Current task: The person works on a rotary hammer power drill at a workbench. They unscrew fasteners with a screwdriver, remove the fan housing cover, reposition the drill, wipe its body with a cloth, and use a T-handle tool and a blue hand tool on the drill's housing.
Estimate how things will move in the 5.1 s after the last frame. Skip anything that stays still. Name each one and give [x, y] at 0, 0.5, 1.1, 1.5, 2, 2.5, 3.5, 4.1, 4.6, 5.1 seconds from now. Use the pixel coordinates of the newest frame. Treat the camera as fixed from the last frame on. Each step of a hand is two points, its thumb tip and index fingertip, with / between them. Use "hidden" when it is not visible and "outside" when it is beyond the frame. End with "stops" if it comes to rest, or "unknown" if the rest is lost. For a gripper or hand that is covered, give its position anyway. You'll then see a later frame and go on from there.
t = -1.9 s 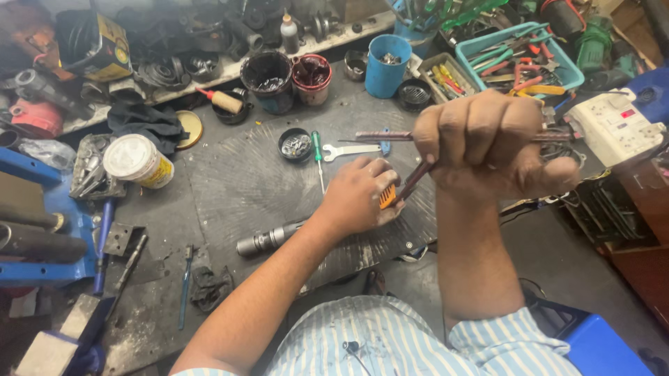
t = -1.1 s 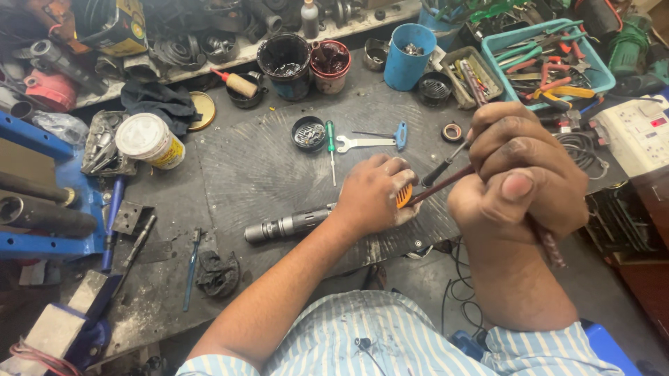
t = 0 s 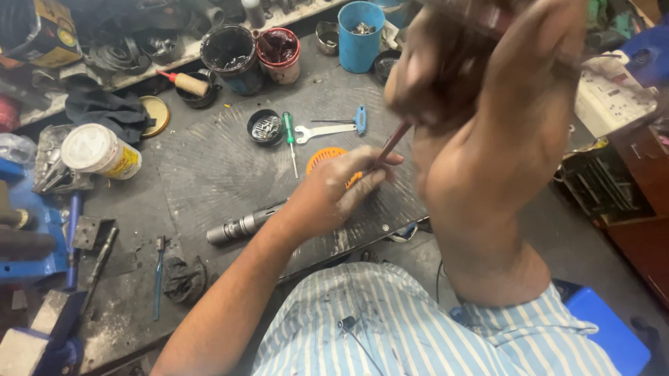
orange and black rotary hammer drill: [326, 188] [326, 188] [326, 188] [320, 192] [330, 211] [336, 204] [346, 216] [350, 215] [349, 211] [345, 207]
dark red T-handle wrench: [402, 127] [201, 156] [184, 204] stops
left hand: [380, 181]/[392, 163] [205, 210]/[207, 208] [236, 168]/[233, 163] [254, 127]/[257, 126] [259, 131]/[261, 130] [308, 190]/[306, 179] [352, 254]/[357, 244] [354, 250]/[361, 240] [346, 242]/[351, 232] [352, 238]/[357, 222]
right hand: [482, 63]/[403, 46] [420, 196]/[423, 183] [338, 203]/[340, 137] [325, 215]/[332, 150] [343, 275]/[341, 216] [370, 243]/[360, 198] [398, 238]/[382, 206] [383, 238]/[377, 216] [375, 231]/[373, 213] [379, 222]/[372, 196]

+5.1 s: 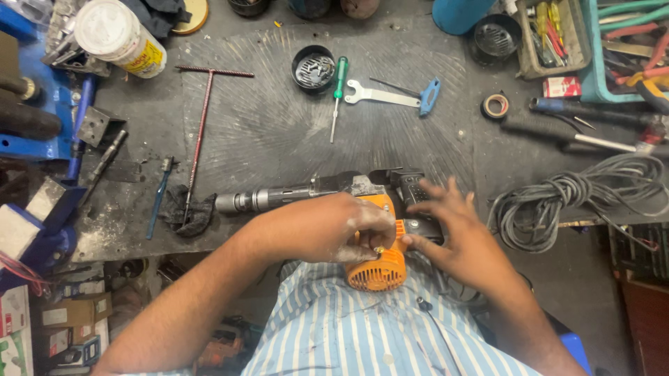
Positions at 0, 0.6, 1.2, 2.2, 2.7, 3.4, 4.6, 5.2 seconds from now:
orange and black rotary hammer drill: [374, 204] [361, 206] stops
left hand: [373, 265]/[384, 246] [361, 265]/[367, 249] [359, 268]/[367, 258] [321, 63]/[323, 58] [333, 64]/[326, 57] [357, 271]/[373, 259] [362, 261]/[375, 250] [367, 267]/[370, 255]
right hand: [408, 242]/[412, 210] [389, 256]/[370, 222] [391, 254]/[373, 228] [389, 248]/[386, 238] stops

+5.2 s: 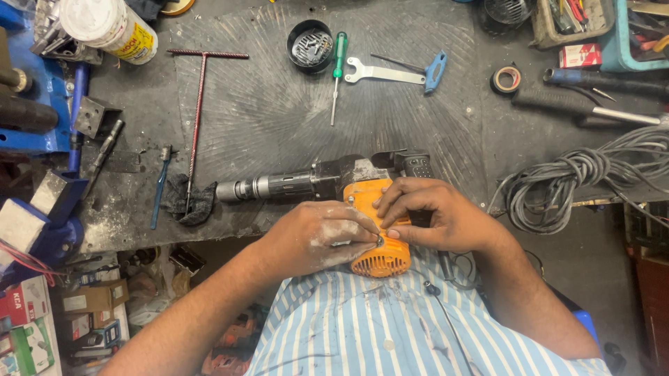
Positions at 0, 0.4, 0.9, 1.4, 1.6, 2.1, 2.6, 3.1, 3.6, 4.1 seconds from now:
green-handled screwdriver: [338, 74] [338, 74] [338, 74] [338, 74] [338, 74] [338, 74] [339, 79] [341, 84] [342, 65] [344, 197]
left hand: [370, 255]/[372, 242] [372, 256]/[374, 244] [367, 256]/[372, 243] [364, 260]/[368, 243] [356, 270]/[367, 249] [337, 91]/[324, 73] [344, 46]/[334, 16] [345, 67]/[344, 33] [348, 74]/[329, 8] [359, 209]/[333, 150]
right hand: [392, 237]/[387, 226] [392, 238]/[386, 227] [392, 234]/[386, 225] [392, 246]/[382, 232] [385, 249]/[387, 239] [379, 250]/[399, 234] [383, 249]/[389, 242] [383, 247]/[388, 241] [385, 245]/[388, 240] [392, 245]/[374, 236]

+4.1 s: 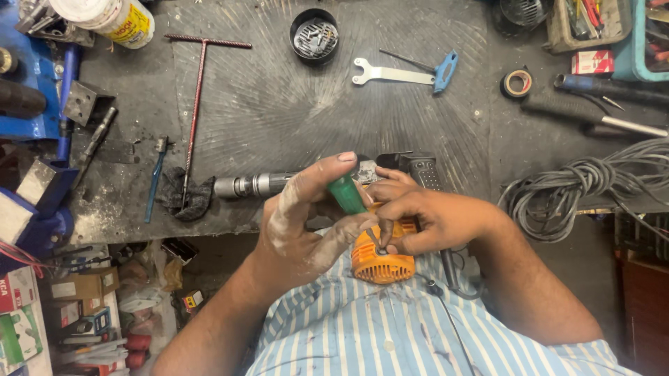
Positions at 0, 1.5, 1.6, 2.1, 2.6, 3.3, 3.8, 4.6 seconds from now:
green-handled screwdriver: [358, 211] [387, 198] [393, 197] [388, 197] [391, 205] [394, 227] [391, 216] [388, 213]
left hand: [370, 221]/[348, 160] [402, 144]/[418, 134] [383, 147]/[415, 144] [399, 145]/[411, 120] [418, 161]/[432, 124] [385, 165]/[421, 150] [382, 153]/[403, 158] [367, 153]/[394, 156]
right hand: [397, 253]/[379, 242] [392, 231]/[370, 222] [388, 231]/[372, 225] [385, 227]/[375, 218] [383, 224]/[377, 220] [387, 229]/[377, 216] stops

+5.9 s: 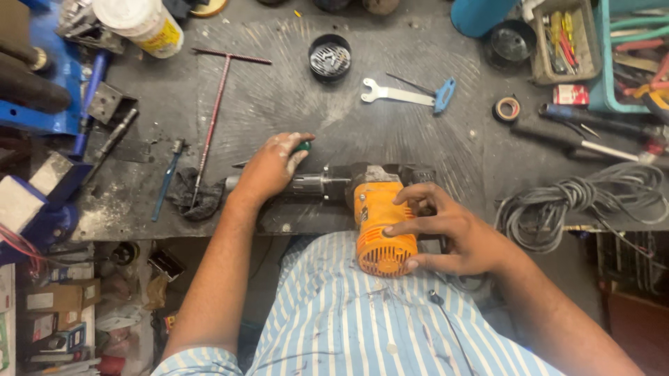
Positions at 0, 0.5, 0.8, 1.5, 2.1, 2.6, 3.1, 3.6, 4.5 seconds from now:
orange and black rotary hammer drill: [376, 204] [375, 193] [379, 176] [383, 161] [379, 171] [381, 168] stops
green-handled screwdriver: [293, 150] [291, 135] stops
carbon brush with brass end: hidden hidden hidden [368, 88] [385, 102] [399, 113] stops
left hand: [306, 154]/[310, 138] [321, 125]/[311, 113] [341, 61]/[335, 49] [382, 84]/[378, 77] [394, 114]/[396, 106] [402, 114]/[413, 95] [400, 119]/[405, 106] [396, 118]/[392, 111] [346, 47]/[345, 39]
right hand: [410, 268]/[391, 234] [420, 131]/[401, 131] [425, 103]/[398, 113] [429, 107]/[411, 117] [429, 124]/[398, 128] [430, 123]/[395, 127] [430, 124]/[397, 128] [431, 114]/[397, 124] [428, 109]/[392, 126]

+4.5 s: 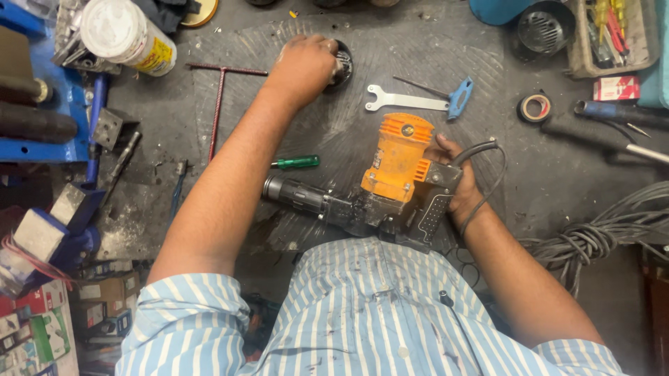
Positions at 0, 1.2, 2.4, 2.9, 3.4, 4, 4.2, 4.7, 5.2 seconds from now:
green-handled screwdriver: [284, 163] [284, 163] [284, 163] [284, 163] [284, 163] [284, 163] [284, 163] [284, 163] [302, 164]
left hand: [342, 58]/[342, 48] [403, 139]/[404, 129] [415, 130]/[405, 124] [411, 133]/[407, 124] [398, 132]/[414, 124] [412, 132]/[404, 124] [409, 132]/[405, 125] [398, 133]/[412, 128] [302, 168]/[299, 139]

